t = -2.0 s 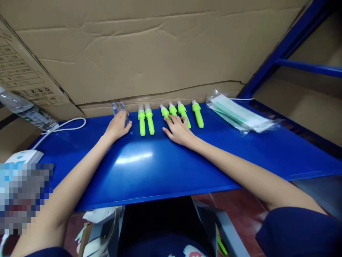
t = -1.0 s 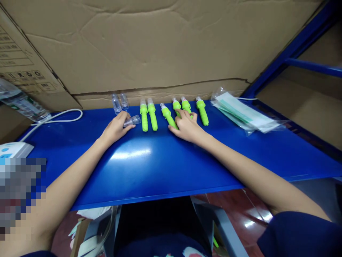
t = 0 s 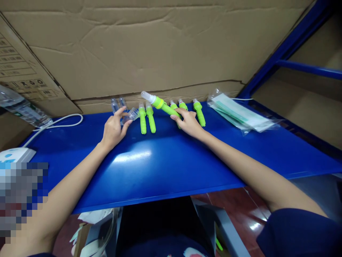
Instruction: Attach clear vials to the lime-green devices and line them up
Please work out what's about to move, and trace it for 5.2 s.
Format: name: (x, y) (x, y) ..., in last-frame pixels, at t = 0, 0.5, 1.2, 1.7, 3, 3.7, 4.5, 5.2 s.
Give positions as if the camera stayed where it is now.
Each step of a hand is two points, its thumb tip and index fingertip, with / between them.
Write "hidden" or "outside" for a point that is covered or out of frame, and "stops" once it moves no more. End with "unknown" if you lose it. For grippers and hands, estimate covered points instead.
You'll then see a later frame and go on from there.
lime-green device: (162, 105) (157, 117) (155, 121) (156, 122) (154, 120) (153, 124) (155, 118) (156, 123)
clear vial: (131, 116) (134, 120) (134, 124) (136, 124) (132, 123) (134, 126) stops
left hand: (131, 121)/(125, 108) (136, 125)/(132, 112) (140, 129)/(137, 118) (141, 130)/(138, 119) (138, 128)/(135, 116) (138, 131)/(139, 122) (139, 129)/(138, 118) (139, 131)/(138, 121)
right hand: (170, 113)/(170, 113) (172, 117)/(169, 113) (166, 122)/(165, 114) (166, 120)/(165, 117) (172, 117)/(176, 122) (168, 122)/(177, 127) (168, 118)/(169, 113) (169, 121)/(174, 125)

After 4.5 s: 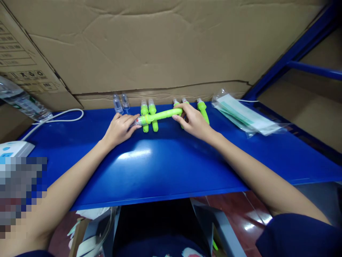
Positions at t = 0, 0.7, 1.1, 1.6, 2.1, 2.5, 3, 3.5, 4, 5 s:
lime-green device: (158, 116) (159, 121) (161, 115) (180, 96) (177, 109) (170, 114) (165, 118) (161, 115) (167, 115) (167, 115)
lime-green device: (177, 106) (177, 106) (177, 106) (177, 106) (177, 106) (177, 106) (177, 106) (177, 106) (180, 108) (180, 122)
clear vial: (136, 122) (137, 124) (137, 119) (155, 95) (165, 108) (161, 106) (160, 105) (158, 101) (165, 102) (165, 102)
left hand: (141, 127)/(140, 116) (141, 129)/(140, 119) (141, 127)/(141, 113) (135, 123)/(141, 110) (135, 124)/(140, 118) (135, 124)/(141, 120) (136, 125)/(140, 122) (134, 125)/(138, 123) (121, 115)/(119, 103) (131, 123)/(132, 115)
right hand: (171, 117)/(173, 112) (172, 120)/(177, 125) (177, 111)/(174, 113) (196, 96)/(195, 93) (181, 110)/(183, 106) (173, 122)/(173, 116) (166, 132)/(166, 125) (166, 128)/(161, 123) (176, 121)/(174, 117) (180, 114)/(178, 116)

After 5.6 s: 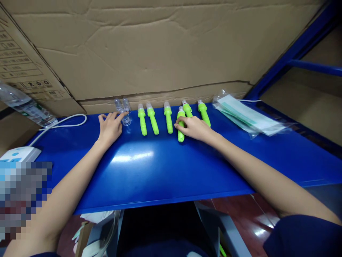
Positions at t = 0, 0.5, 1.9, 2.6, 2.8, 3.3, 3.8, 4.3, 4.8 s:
lime-green device: (181, 125) (174, 108) (158, 123) (159, 125) (156, 132) (153, 122) (155, 123) (152, 126) (154, 128)
clear vial: (126, 118) (128, 114) (138, 124) (143, 127) (141, 130) (130, 126) (131, 125) (131, 126) (130, 129)
left hand: (119, 122)/(127, 112) (125, 118)/(121, 110) (140, 126)/(138, 119) (148, 134)/(147, 122) (154, 138)/(145, 123) (145, 130)/(136, 124) (144, 130)/(135, 123) (143, 132)/(135, 124) (144, 134)/(132, 130)
right hand: (176, 125)/(177, 125) (174, 122)/(169, 115) (171, 128)/(165, 116) (172, 125)/(165, 118) (170, 127)/(163, 119) (171, 121)/(170, 113) (174, 123)/(172, 121) (170, 127)/(168, 128) (170, 130)/(172, 130)

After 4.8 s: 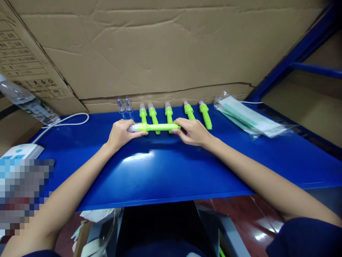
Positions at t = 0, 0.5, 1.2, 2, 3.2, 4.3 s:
lime-green device: (156, 128) (155, 124) (157, 127) (155, 130) (154, 125) (177, 117)
clear vial: (132, 128) (133, 127) (133, 130) (132, 131) (136, 123) (172, 107)
left hand: (146, 134)/(134, 129) (147, 129)/(133, 131) (149, 136)/(131, 134) (146, 133)/(130, 137) (146, 132)/(137, 106) (138, 125)/(137, 116)
right hand: (172, 130)/(173, 130) (171, 126)/(169, 118) (172, 128)/(171, 127) (170, 132)/(169, 128) (169, 131)/(167, 129) (174, 122)/(179, 130)

